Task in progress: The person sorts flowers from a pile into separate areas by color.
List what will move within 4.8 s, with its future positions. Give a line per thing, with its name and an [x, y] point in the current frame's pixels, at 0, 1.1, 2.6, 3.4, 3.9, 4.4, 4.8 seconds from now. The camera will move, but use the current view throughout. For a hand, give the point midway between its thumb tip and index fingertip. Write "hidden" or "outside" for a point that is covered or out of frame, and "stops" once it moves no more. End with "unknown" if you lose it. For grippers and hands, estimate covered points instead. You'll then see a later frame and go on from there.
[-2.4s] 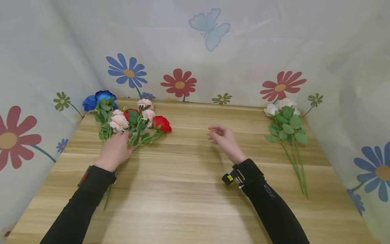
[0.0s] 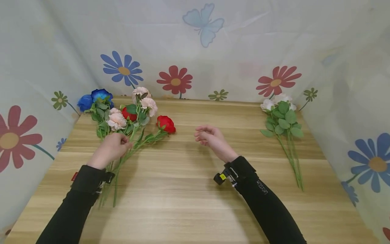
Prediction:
pale pink flower sprig: [140, 115] [158, 101] [193, 102] [229, 111] [248, 120] [252, 123] [251, 124]
left hand: [134, 146] [161, 134] [186, 130] [160, 134] [153, 134] [150, 135] [147, 135]
right hand: [200, 131] [197, 138] [197, 146] [231, 151] [251, 157] [258, 158] [260, 156]

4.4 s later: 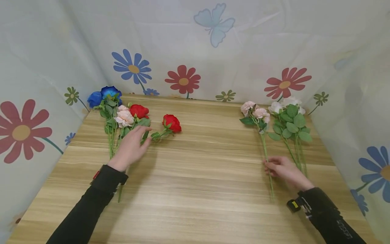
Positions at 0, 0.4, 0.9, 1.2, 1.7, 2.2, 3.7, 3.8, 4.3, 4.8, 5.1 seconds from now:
red rose: [158, 136] [158, 136] [158, 136] [158, 136] [158, 136] [158, 136] [158, 136] [158, 136] [156, 138] [154, 130] [152, 121]
left hand: [156, 134] [154, 134] [154, 134] [153, 134] [153, 133] [145, 134] [137, 153] [137, 154] [137, 156] [141, 151] [144, 146]
right hand: [265, 161] [266, 159] [262, 158] [262, 157] [265, 148] [252, 140] [210, 143] [210, 144] [208, 145] stops

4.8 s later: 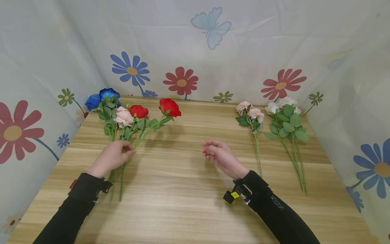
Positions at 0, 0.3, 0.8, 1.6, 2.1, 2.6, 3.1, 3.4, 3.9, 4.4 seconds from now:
red rose: [154, 127] [151, 118] [153, 112] [166, 108] [172, 107] [178, 106] [183, 107] [185, 110] [189, 114] [199, 117]
left hand: [140, 152] [142, 147] [152, 141] [171, 137] [180, 136] [187, 134] [192, 135] [194, 135] [193, 134] [175, 135]
right hand: [206, 146] [206, 146] [205, 148] [201, 151] [196, 153] [192, 157] [192, 159] [193, 160] [195, 159] [202, 158]

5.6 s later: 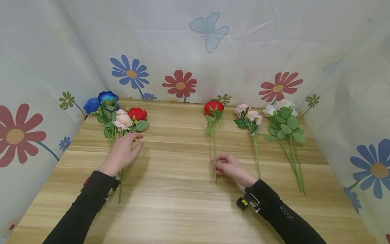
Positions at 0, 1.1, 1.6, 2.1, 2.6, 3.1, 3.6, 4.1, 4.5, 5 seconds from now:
blue rose with leafy stem: [100, 117] [100, 117] [100, 117] [100, 117] [100, 117] [100, 117] [100, 116] [99, 115] [95, 110] [92, 97]
right hand: [216, 161] [213, 159] [212, 152] [191, 143] [183, 142] [185, 147] [183, 148] [182, 149] stops

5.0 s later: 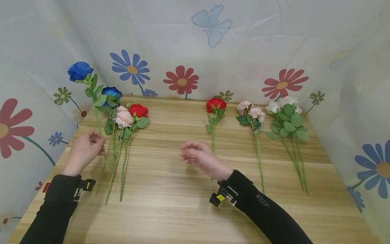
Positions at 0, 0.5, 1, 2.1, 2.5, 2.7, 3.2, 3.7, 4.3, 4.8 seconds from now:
blue rose with leafy stem: [92, 94] [116, 89] [149, 93] [179, 114] [181, 119] stops
left hand: [111, 138] [128, 135] [151, 140] [175, 152] [176, 153] [177, 153] [177, 154] [177, 153] [178, 152] [173, 145]
right hand: [186, 149] [199, 147] [211, 146] [222, 147] [222, 148] [222, 148] [220, 149] stops

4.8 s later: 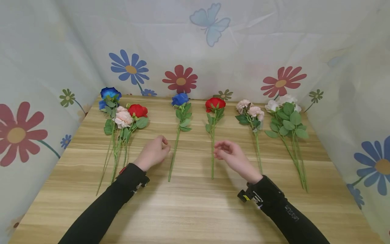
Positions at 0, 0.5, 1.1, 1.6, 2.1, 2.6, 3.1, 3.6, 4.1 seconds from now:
two-tone blue rose: [111, 98] [111, 98] [111, 98] [111, 98] [111, 98] [111, 99] [107, 100] [105, 99] [105, 89]
left hand: [172, 145] [146, 142] [119, 142] [113, 142] [117, 141] [119, 142] [117, 144] [114, 144] [116, 139]
right hand: [218, 148] [210, 145] [187, 142] [168, 146] [164, 150] [166, 151] [167, 151] [171, 150] [177, 150]

